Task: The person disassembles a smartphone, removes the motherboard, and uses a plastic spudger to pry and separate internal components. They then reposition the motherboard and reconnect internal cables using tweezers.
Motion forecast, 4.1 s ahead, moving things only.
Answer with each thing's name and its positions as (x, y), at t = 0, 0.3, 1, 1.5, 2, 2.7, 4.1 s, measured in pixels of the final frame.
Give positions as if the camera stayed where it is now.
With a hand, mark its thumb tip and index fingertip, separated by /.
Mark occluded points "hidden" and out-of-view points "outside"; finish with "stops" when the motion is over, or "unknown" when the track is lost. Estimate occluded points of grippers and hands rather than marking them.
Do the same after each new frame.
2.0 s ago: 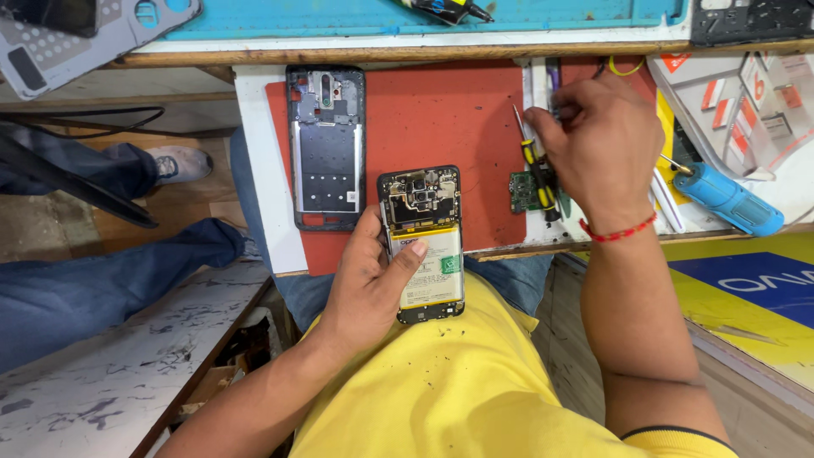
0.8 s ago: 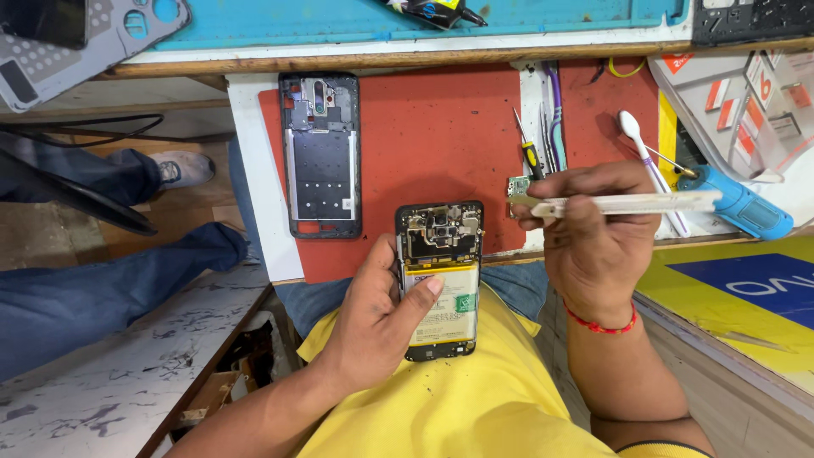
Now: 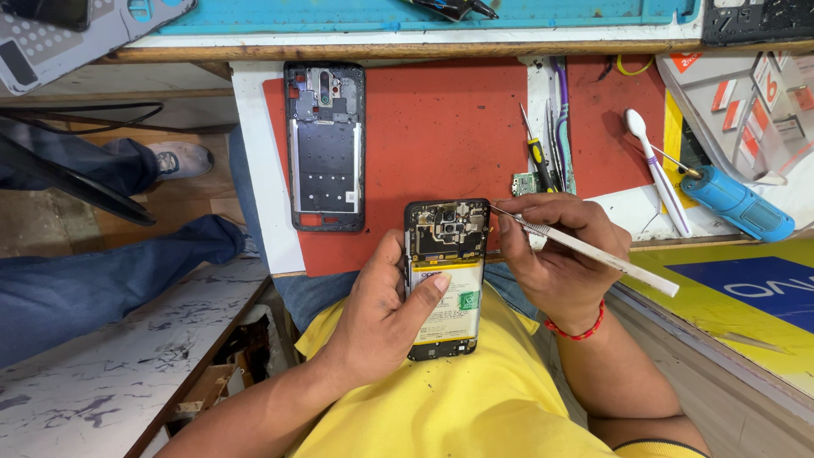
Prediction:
opened smartphone body with battery: (445, 279) (444, 279) (440, 260) (428, 249) (424, 251) (451, 251) (452, 257)
black and gold phone motherboard: (449, 228) (448, 227) (440, 216) (427, 207) (421, 212) (458, 216) (463, 215)
white-handled blade pry tool: (586, 249) (578, 250) (609, 234) (561, 265) (548, 279) (576, 277) (510, 315)
left hand: (444, 276)/(440, 259) (444, 275)/(439, 259) (439, 266)/(435, 242) (425, 237)/(429, 217) (435, 236)/(432, 220) (433, 244)/(446, 236) (447, 253)/(459, 244)
right hand: (505, 215)/(532, 211) (500, 213)/(529, 213) (527, 202)/(556, 201) (494, 250)/(515, 241) (490, 255)/(510, 248) (504, 257)/(529, 246) (458, 268)/(475, 276)

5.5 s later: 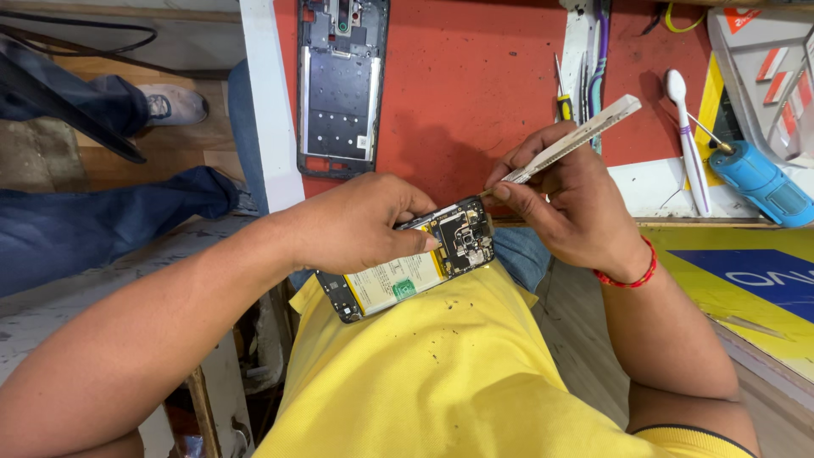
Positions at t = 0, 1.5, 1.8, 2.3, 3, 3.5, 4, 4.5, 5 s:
opened smartphone body with battery: (404, 260) (410, 256) (409, 257) (409, 258) (420, 242) (453, 180) (462, 170) (465, 158) (461, 145)
black and gold phone motherboard: (463, 235) (462, 231) (462, 232) (460, 235) (458, 226) (468, 144) (474, 134) (488, 127) (475, 125)
white-handled blade pry tool: (561, 148) (559, 148) (557, 154) (548, 171) (578, 123) (572, 95) (540, 94) (548, 86) (575, 45)
left hand: (434, 247)/(437, 238) (432, 241)/(434, 233) (433, 242)/(435, 233) (431, 242)/(434, 234) (445, 216)/(444, 200) (447, 153)/(441, 147) (453, 145)/(447, 140) (463, 133)/(453, 120) (446, 141)/(439, 121)
right hand: (507, 190)/(523, 165) (500, 186)/(525, 163) (499, 188)/(522, 165) (489, 200)/(512, 174) (520, 157)/(542, 129) (559, 139)/(589, 115) (473, 204)/(504, 161) (540, 129)/(564, 114) (565, 80)/(573, 78)

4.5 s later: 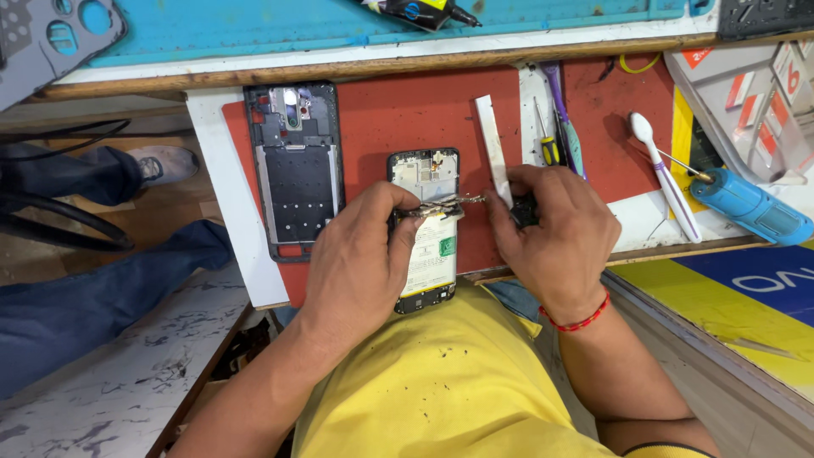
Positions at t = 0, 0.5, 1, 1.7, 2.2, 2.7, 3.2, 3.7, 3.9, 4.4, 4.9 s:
black and gold phone motherboard: (440, 206) (427, 207) (428, 214) (427, 243) (435, 254) (432, 252) (431, 249) (428, 248) (427, 249) (425, 246) (432, 250)
white-handled blade pry tool: (495, 155) (513, 116) (500, 80) stops
left hand: (417, 215)/(406, 203) (402, 224)/(392, 207) (386, 234)/(395, 205) (402, 240)/(402, 232) (402, 250)/(402, 243) (400, 246)/(394, 244) (399, 247)/(395, 244) (401, 245)/(396, 245) (400, 247)/(396, 245) (399, 245)/(392, 246) (404, 249)/(404, 240)
right hand: (493, 194)/(512, 180) (509, 149)/(515, 148) (475, 124)/(475, 115) (448, 150)/(455, 149) (419, 145)/(428, 146) (425, 147)/(424, 145) (423, 146)/(420, 146) (432, 171)/(410, 151) (427, 171)/(407, 153) (473, 139)/(460, 127) (434, 138)/(431, 130)

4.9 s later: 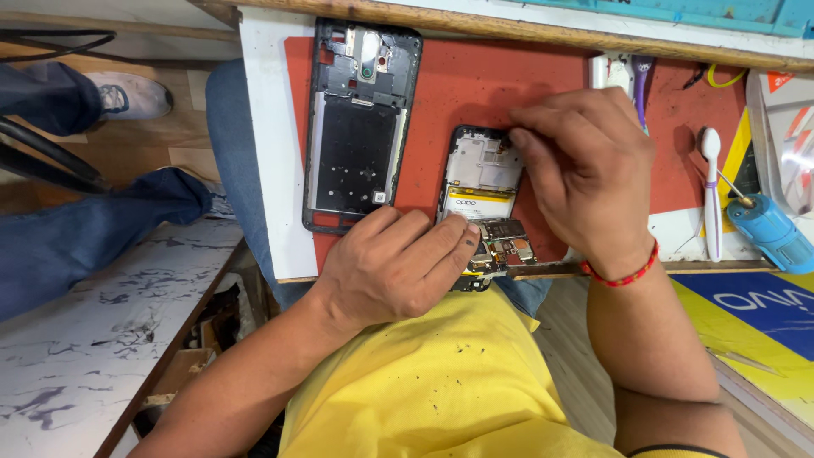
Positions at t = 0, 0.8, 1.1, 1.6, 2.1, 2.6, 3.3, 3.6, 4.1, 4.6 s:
black and gold phone motherboard: (493, 247) (493, 247) (492, 247) (494, 255) (371, 152) (358, 150) (464, 125) (515, 163) (514, 175) (474, 183)
left hand: (461, 241)/(464, 231) (458, 239)/(462, 230) (457, 242)/(463, 232) (453, 248)/(463, 238) (362, 191)/(358, 188) (351, 193)/(347, 182) (433, 154)/(427, 146) (482, 173)/(477, 157) (483, 196)/(488, 146) (447, 266)/(448, 238)
right hand: (517, 128)/(523, 119) (496, 126)/(502, 110) (527, 108)/(522, 102) (598, 200)/(615, 193) (544, 216)/(563, 224) (537, 222)/(550, 231) (551, 208)/(570, 209) (554, 198)/(579, 166) (546, 159)/(563, 131) (513, 184)/(515, 165)

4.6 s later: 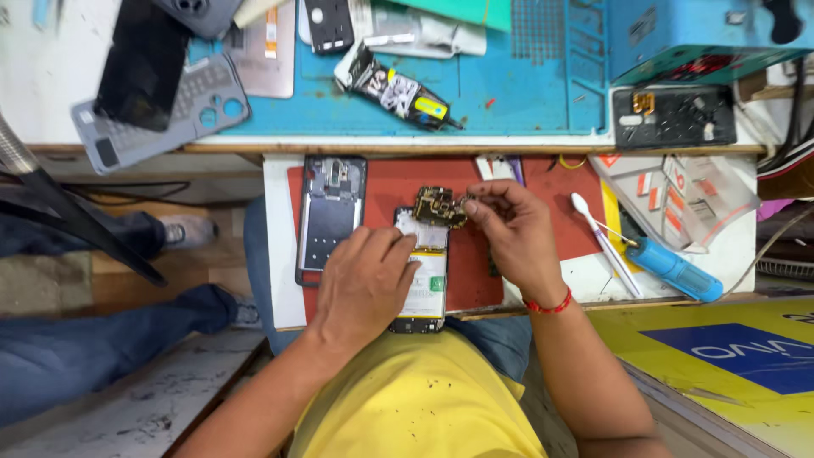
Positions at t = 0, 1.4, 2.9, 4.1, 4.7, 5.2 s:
black and gold phone motherboard: (440, 207) (432, 188) (463, 163) (461, 167) (459, 151) (439, 181)
left hand: (417, 264)/(414, 239) (416, 241)/(406, 209) (424, 242)/(415, 210) (425, 236)/(415, 215) (423, 238)/(412, 217) (421, 242)/(411, 218)
right hand: (470, 204)/(470, 190) (458, 185)/(459, 173) (493, 165)/(498, 152) (493, 166)/(500, 158) (487, 154)/(495, 143) (467, 174)/(464, 162)

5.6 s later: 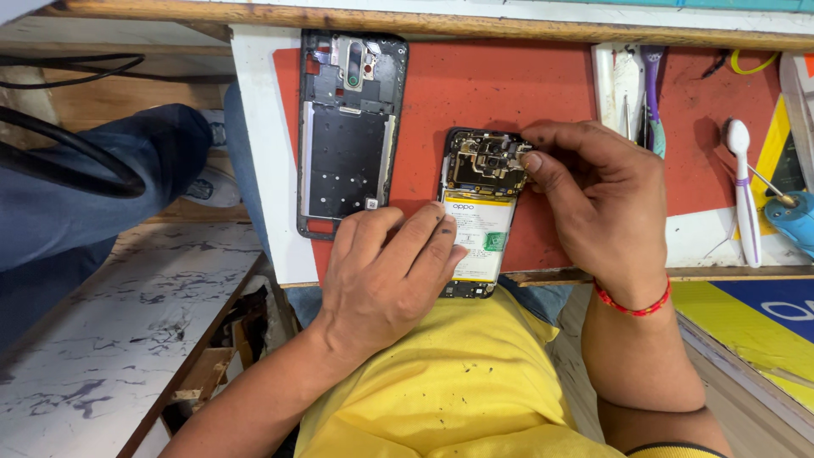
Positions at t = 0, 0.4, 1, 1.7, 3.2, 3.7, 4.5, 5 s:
black and gold phone motherboard: (488, 163) (486, 159) (488, 161) (484, 162) (481, 162) (480, 163) (472, 169) (471, 169)
left hand: (458, 255)/(448, 222) (458, 254)/(449, 223) (458, 254)/(447, 224) (457, 252)/(451, 217) (465, 248)/(459, 181) (466, 244)/(453, 180) (455, 252)/(445, 186) (454, 251)/(447, 187)
right hand: (530, 157)/(529, 135) (526, 156)/(528, 138) (530, 154)/(528, 138) (528, 154)/(523, 139) (518, 148)/(525, 136) (521, 148)/(523, 132) (479, 153)/(482, 137) (506, 156)/(491, 140)

